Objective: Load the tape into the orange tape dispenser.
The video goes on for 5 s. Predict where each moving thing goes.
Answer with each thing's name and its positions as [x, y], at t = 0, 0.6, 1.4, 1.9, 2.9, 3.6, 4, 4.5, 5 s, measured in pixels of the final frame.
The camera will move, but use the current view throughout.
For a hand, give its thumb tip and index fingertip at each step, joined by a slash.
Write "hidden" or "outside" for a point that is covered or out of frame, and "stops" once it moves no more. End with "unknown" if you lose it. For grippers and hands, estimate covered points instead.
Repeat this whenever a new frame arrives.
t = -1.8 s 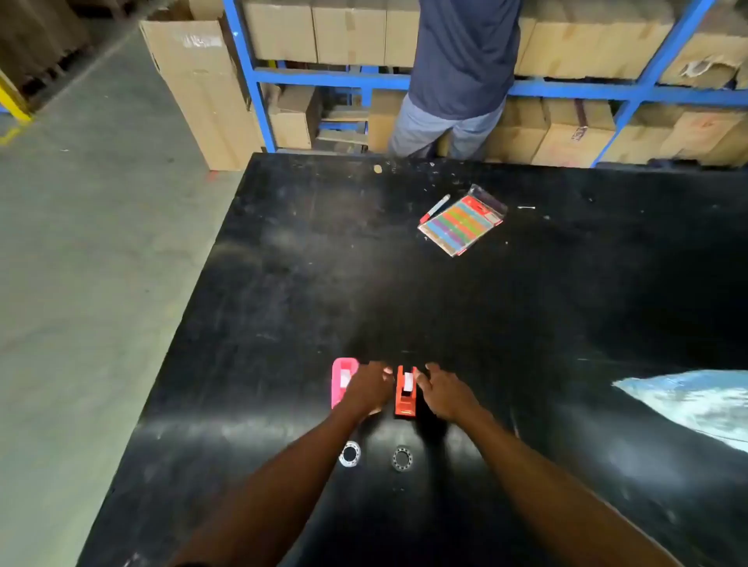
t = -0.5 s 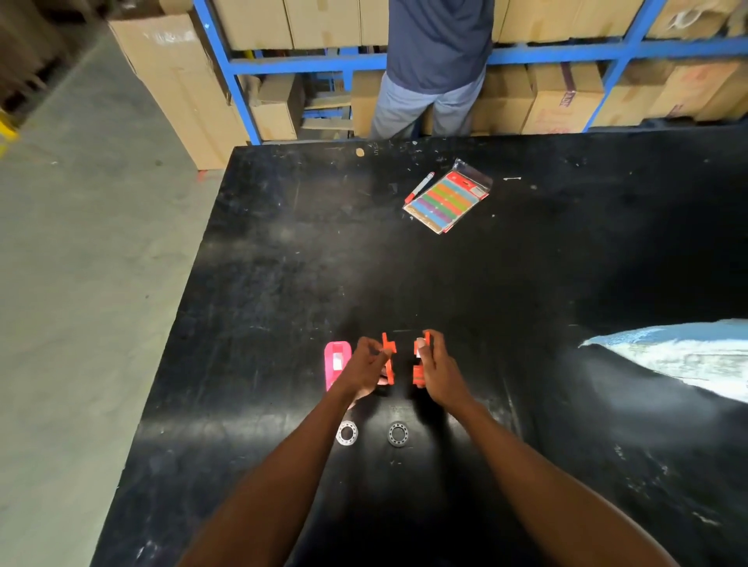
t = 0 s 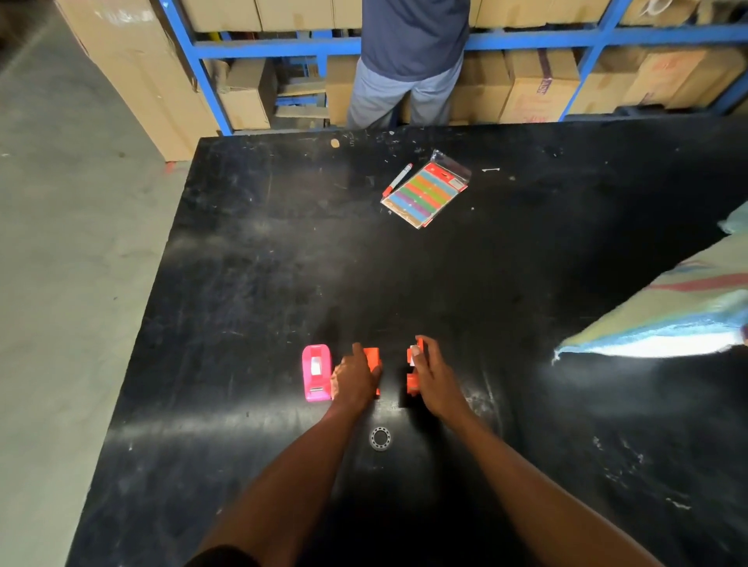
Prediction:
orange tape dispenser half with hub: [416, 367] [412, 363] [421, 374] [439, 380] [412, 401] [397, 434] [398, 419] [400, 399] [414, 371]
orange tape dispenser cover half: [372, 368] [373, 368] [364, 384] [364, 384] [364, 384] [364, 384] [364, 384] [364, 384] [372, 359]
small white tape roll: [413, 355] [408, 351] [415, 361] [415, 417] [418, 430] stops
clear tape roll: [380, 438] [380, 438] [380, 438] [380, 438] [380, 438] [378, 424] [385, 401] [397, 388] [414, 359]
left hand: [379, 363]/[359, 353] [382, 366]/[361, 353] [412, 361]/[414, 357] [420, 423]/[417, 415] [388, 463]/[376, 425] [394, 441]/[385, 414] [398, 418]/[392, 402] [403, 380]/[396, 378] [378, 363]/[360, 348]
right hand: [412, 346]/[412, 340] [411, 343]/[409, 335] [427, 352]/[417, 341] [447, 358]/[438, 347] [418, 380]/[410, 370] [395, 410]/[384, 401] [399, 393]/[385, 386] [407, 378]/[398, 366] [424, 352]/[414, 340]

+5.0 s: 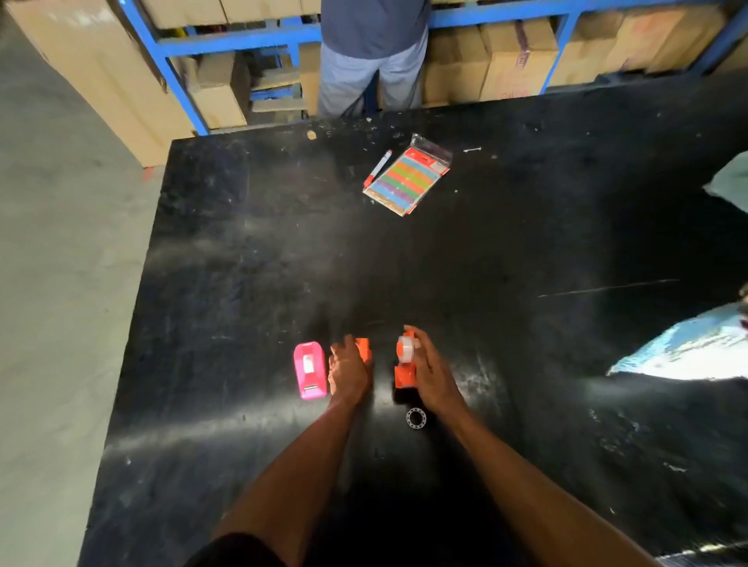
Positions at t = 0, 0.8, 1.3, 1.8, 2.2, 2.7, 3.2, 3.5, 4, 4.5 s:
orange tape dispenser half with hub: [406, 360] [403, 357] [390, 357] [384, 360] stops
orange tape dispenser cover half: [362, 352] [386, 361] [374, 365] [367, 366] [367, 365] [368, 362] stops
clear tape roll: [406, 348] [399, 343] [386, 344] [378, 348] stops
left hand: [370, 355]/[351, 342] [393, 356]/[387, 342] [377, 351]/[376, 342] [371, 354]/[367, 344] [371, 362]/[370, 351] [368, 351]/[367, 345] [363, 359]/[366, 346] stops
right hand: [415, 340]/[404, 329] [411, 332]/[399, 325] [397, 330]/[384, 325] [390, 339]/[380, 323] [388, 361]/[382, 339] [386, 358]/[380, 338] [386, 351]/[381, 337] [378, 349]/[375, 343] [376, 340]/[376, 349] [380, 383]/[380, 388]

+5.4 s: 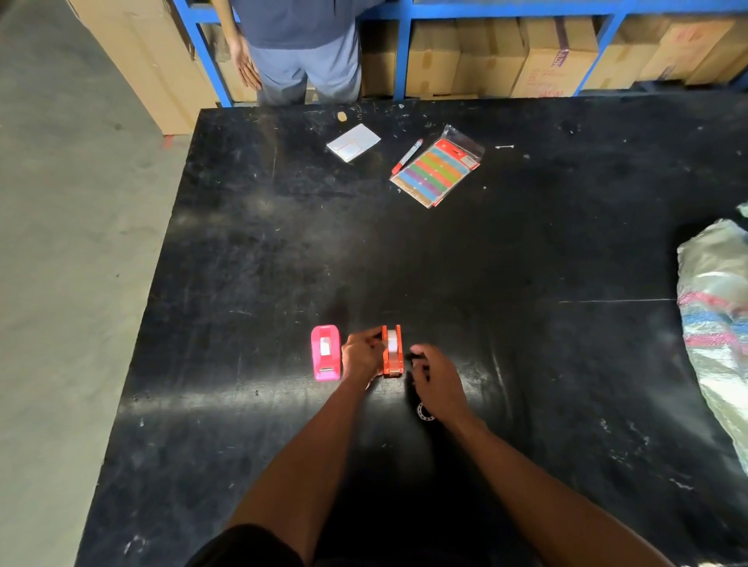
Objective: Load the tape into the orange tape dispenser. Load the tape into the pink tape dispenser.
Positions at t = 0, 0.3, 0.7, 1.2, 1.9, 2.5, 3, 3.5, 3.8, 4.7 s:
clear tape roll: [341, 418] [341, 418] [341, 418] [341, 418] [341, 418] [341, 418] [341, 418] [341, 418] [341, 418] [325, 398]
small white tape roll: [325, 346] [325, 346] [325, 346] [325, 346] [325, 344] [314, 354] [327, 368] [364, 408] [365, 417] hidden
left hand: [380, 345]/[383, 333] [383, 345]/[382, 335] [368, 337]/[372, 326] [321, 385]/[305, 328] [325, 382]/[317, 326] [306, 355]/[310, 349] [316, 374]/[318, 366] [307, 372]/[310, 364] [299, 374]/[302, 368] [297, 389]/[300, 382]
right hand: [418, 363]/[410, 354] [417, 359]/[413, 339] [416, 355]/[407, 337] [332, 354]/[329, 337] [319, 351]/[323, 339] [313, 363]/[315, 357] [326, 379]/[329, 378] [362, 411]/[365, 403] [346, 434]/[362, 400] [314, 420]/[316, 394]

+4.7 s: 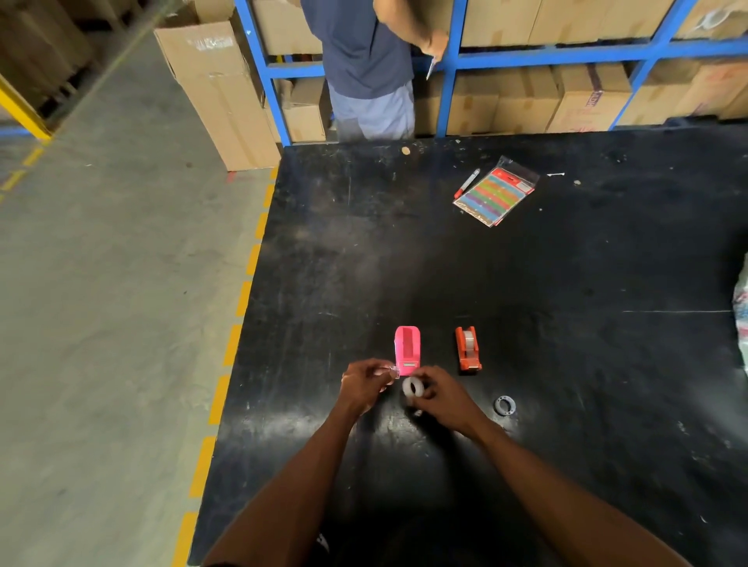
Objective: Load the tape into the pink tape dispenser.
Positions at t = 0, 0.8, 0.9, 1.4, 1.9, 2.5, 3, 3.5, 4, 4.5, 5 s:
clear tape roll: [413, 387] [413, 366] [411, 365] [411, 362] [409, 362] [407, 364] [407, 369] [414, 344] stops
left hand: [394, 375]/[394, 370] [399, 371]/[399, 366] [400, 372]/[400, 366] [401, 365]/[401, 361] [400, 369]/[401, 362] [397, 370]/[401, 365] [396, 377]/[397, 371] [393, 357]/[389, 341] [403, 354]/[405, 330] stops
right hand: [408, 404]/[409, 380] [408, 384]/[410, 364] [403, 371]/[409, 363] [404, 375]/[415, 347] [407, 377]/[410, 356] [407, 380]/[407, 358] [404, 383]/[404, 366] [415, 356]/[413, 337] [408, 350]/[410, 332] [408, 347]/[412, 333] [410, 338]/[410, 336]

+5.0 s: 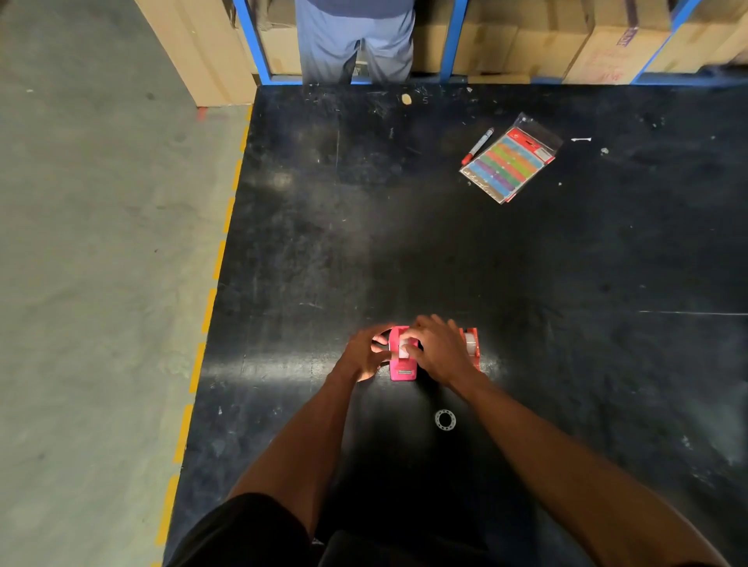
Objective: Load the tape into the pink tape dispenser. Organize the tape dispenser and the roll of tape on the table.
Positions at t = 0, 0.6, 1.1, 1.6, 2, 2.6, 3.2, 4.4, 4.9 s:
left hand: [397, 357]/[396, 329] [396, 357]/[398, 329] [397, 356]/[397, 328] [397, 355]/[395, 328] [395, 351]/[393, 326] [391, 353]/[393, 326] [394, 352]/[394, 325] [435, 403]/[430, 392] [445, 429]/[448, 418]
right hand: [404, 343]/[404, 338] [399, 350]/[407, 337] [406, 342]/[407, 339] [411, 339]/[412, 344] [409, 358]/[412, 358] [409, 380]/[410, 378] [412, 387]/[407, 374] [494, 421]/[500, 410] [494, 431]/[494, 415]

